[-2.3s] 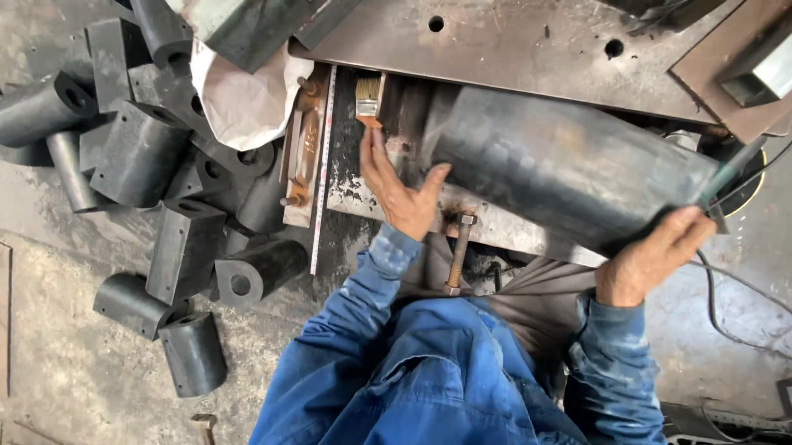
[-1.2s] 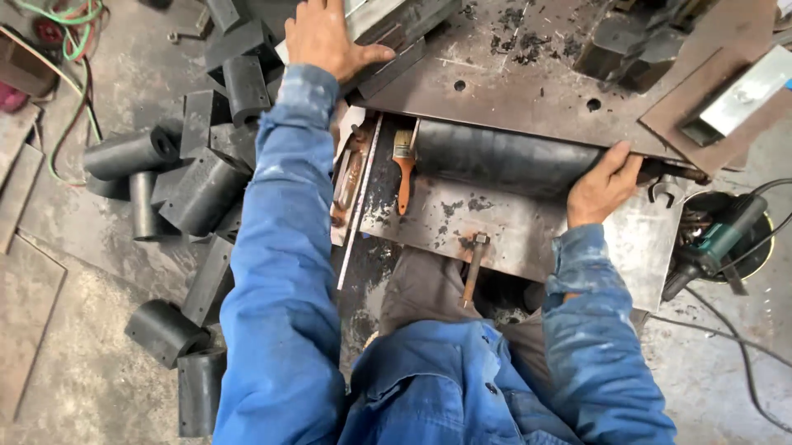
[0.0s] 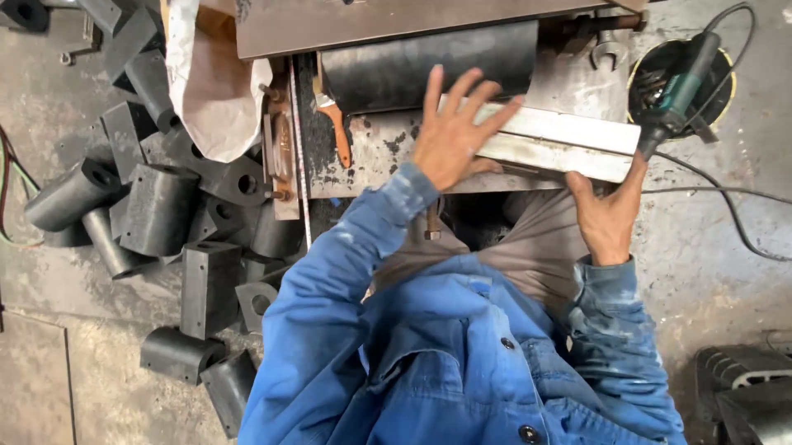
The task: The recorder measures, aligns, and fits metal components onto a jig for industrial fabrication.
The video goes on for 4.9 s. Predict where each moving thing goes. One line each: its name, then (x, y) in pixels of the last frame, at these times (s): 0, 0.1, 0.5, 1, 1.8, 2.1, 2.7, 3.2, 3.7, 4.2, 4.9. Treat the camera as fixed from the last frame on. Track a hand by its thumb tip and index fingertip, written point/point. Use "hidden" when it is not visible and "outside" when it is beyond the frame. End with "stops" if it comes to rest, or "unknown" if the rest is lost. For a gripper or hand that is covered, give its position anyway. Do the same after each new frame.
long silver double-tube spacer: (544, 140) (531, 133) (456, 106) (438, 137) stops
short square tube with rusty plate: hidden hidden hidden hidden (589, 91) (576, 133) (569, 70) (566, 54) (561, 59) stops
rusty clamping bolt: (432, 218) (432, 218) (432, 218) (432, 218) (431, 210) (442, 206) (450, 202) (457, 204) (452, 205) (449, 213) (440, 210)
rusty clamping bolt: (613, 22) (613, 22) (613, 22) (613, 22) (613, 22) (613, 22) (613, 22) (613, 22) (637, 26) (639, 38) (632, 44)
left hand: (496, 184)/(523, 110) (471, 168)/(483, 93) (418, 144)/(398, 81) (386, 166)/(362, 150) (428, 239)/(445, 243) (440, 242)/(444, 250) (442, 238)/(454, 234) (452, 238)/(456, 236) (447, 239)/(451, 243) (452, 249)/(449, 250) (452, 232)/(471, 228)
right hand: (569, 177)/(622, 148) (556, 163)/(609, 133) (488, 128)/(533, 87) (575, 63)/(599, 31) (585, 105)/(625, 56) (574, 130)/(603, 93) (589, 76)/(571, 72) (609, 45)/(608, 40) (678, 9)/outside (676, 19)/(661, 26) (665, 28)/(649, 35)

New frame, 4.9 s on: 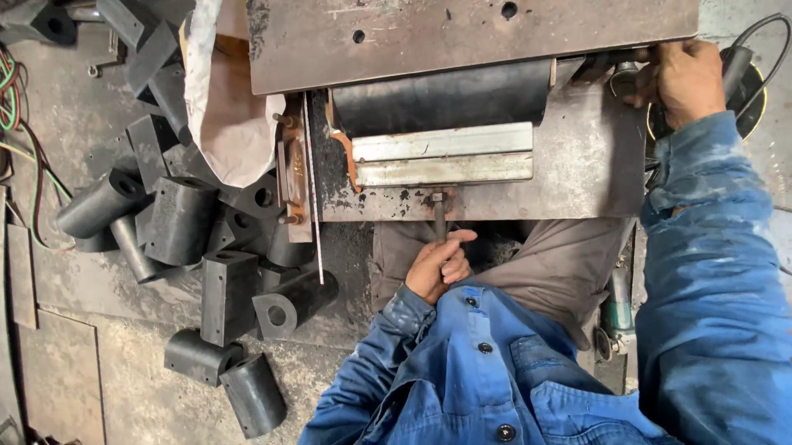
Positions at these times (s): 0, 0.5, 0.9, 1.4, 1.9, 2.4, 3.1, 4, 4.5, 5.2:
rusty clamping bolt: (439, 222) (436, 230) (437, 233) (432, 233) (432, 222) (438, 214) (450, 224) (452, 193) (492, 196) (454, 218)
rusty clamping bolt: (631, 56) (621, 69) (621, 68) (605, 68) (605, 68) hidden hidden hidden hidden hidden
large open-end wrench: (624, 79) (624, 79) (624, 79) (624, 79) (640, 105) (667, 236) (322, 264) (483, 257) (448, 244) (390, 316)
left hand: (452, 243)/(471, 238) (454, 250)/(468, 244) (451, 254)/(472, 240) (449, 249)/(465, 235) (441, 236)/(451, 227) (445, 231)/(450, 225) (383, 228)/(448, 216) (402, 215)/(460, 210) (428, 221)/(422, 210) (412, 277)/(401, 274)
right hand: (664, 40)/(648, 46) (651, 61)/(639, 61) (651, 47)/(651, 45) (638, 68)/(644, 51) (654, 135)/(651, 134) (766, 283)/(766, 278) (332, 249)/(336, 244) (547, 256)/(551, 248) (429, 240)/(424, 230) (378, 292)/(371, 275)

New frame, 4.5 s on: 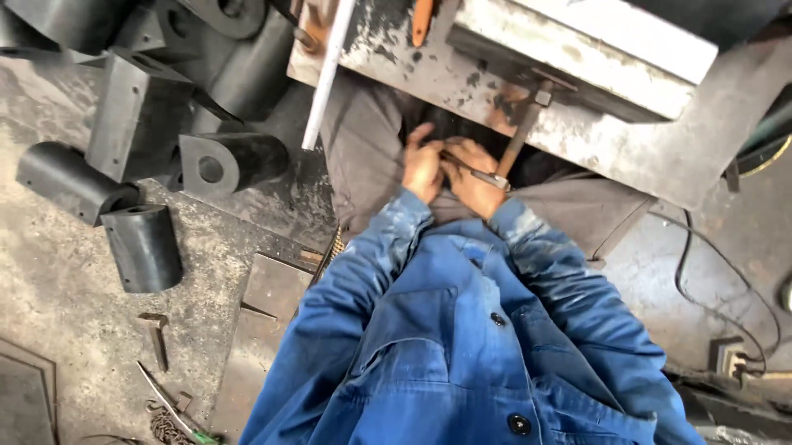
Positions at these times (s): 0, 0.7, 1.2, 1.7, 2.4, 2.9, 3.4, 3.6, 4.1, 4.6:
rusty clamping bolt: (521, 136) (499, 139) (473, 144) (449, 138) (449, 142) (445, 138) (447, 141) (445, 142) stops
rusty clamping bolt: hidden hidden hidden hidden (773, 27) (692, 46) (652, 55) (641, 58) (707, 35) (707, 35)
large open-end wrench: (468, 169) (460, 218) hidden hidden outside (774, 73) (722, 59) (708, 55) (714, 127) (688, 130)
left hand: (440, 139)/(435, 125) (484, 182)/(473, 174) (547, 194)/(530, 180) (475, 164)/(461, 150) (472, 152)/(472, 152) (472, 147)/(475, 151) (476, 149)/(479, 150) (473, 150)/(477, 151) (466, 157)/(468, 158) (462, 155)/(463, 156)
right hand: (447, 158)/(446, 145) (427, 188)/(431, 162) unknown

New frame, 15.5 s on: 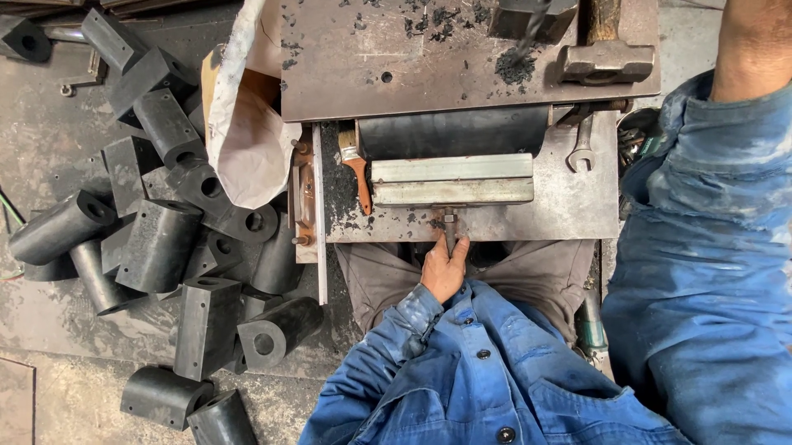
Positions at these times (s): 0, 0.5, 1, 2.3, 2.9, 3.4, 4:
wooden-handled sledgehammer: (604, 52) (604, 52) (604, 52) (604, 52) (604, 52) (609, 65) (690, 160)

